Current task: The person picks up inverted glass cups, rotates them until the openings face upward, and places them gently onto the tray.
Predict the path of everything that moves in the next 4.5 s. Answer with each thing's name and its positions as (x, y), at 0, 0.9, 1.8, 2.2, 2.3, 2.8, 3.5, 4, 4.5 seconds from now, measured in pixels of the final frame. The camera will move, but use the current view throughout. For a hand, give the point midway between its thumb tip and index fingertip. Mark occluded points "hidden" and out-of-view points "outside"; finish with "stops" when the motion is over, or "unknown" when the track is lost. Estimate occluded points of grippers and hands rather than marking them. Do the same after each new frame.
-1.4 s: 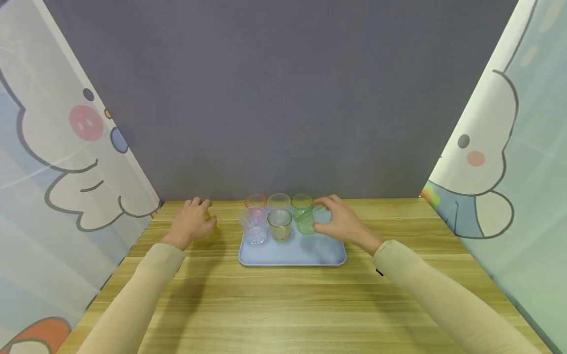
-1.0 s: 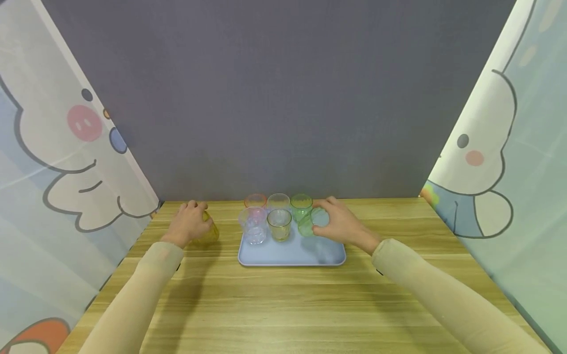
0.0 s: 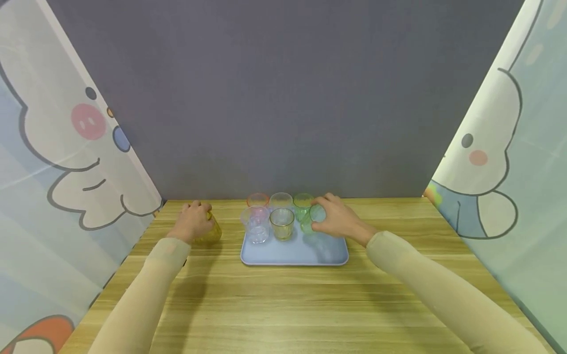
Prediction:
right hand: (313, 217) (302, 216) (297, 220) (296, 220) (296, 220) (296, 220) (295, 219) (300, 217) (304, 223)

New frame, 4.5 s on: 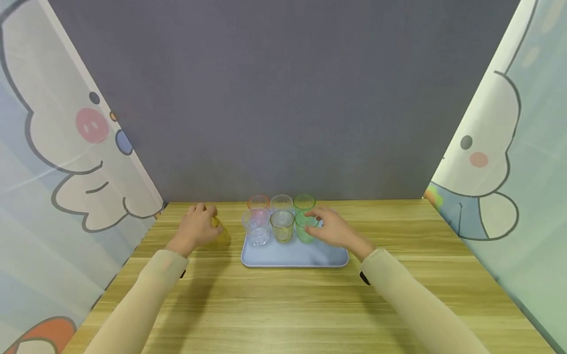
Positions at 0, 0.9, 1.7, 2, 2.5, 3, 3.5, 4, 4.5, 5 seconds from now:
tall amber glass cup: (216, 232) (227, 235) (240, 242) (249, 244) (258, 243) (269, 240) (278, 241) (287, 245) (291, 242) (295, 238)
left hand: (214, 223) (218, 227) (228, 233) (234, 235) (241, 235) (248, 234) (257, 237) (266, 239) (271, 235) (272, 231)
right hand: (304, 225) (303, 233) (303, 237) (302, 238) (301, 238) (298, 238) (299, 237) (302, 239) (306, 236) (309, 232)

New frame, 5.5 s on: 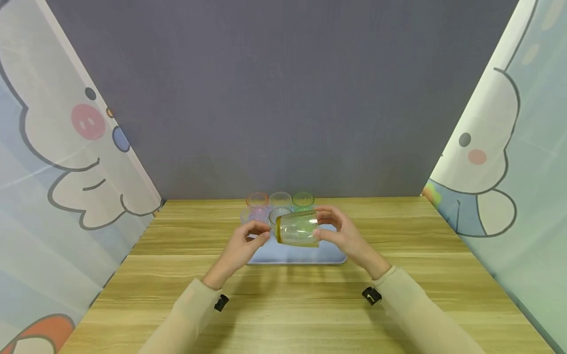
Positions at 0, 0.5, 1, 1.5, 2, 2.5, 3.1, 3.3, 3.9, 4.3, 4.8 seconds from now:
tall amber glass cup: (299, 229) (304, 224) (313, 218) (321, 213) (327, 208) (335, 201) (335, 195) (333, 192) (329, 195) (329, 203) (328, 211)
left hand: (268, 236) (269, 247) (267, 252) (265, 267) (262, 272) stops
right hand: (314, 223) (320, 218) (327, 211) (334, 205) (338, 201) (342, 194) (338, 189) (336, 185) (329, 188) (329, 194) (326, 204)

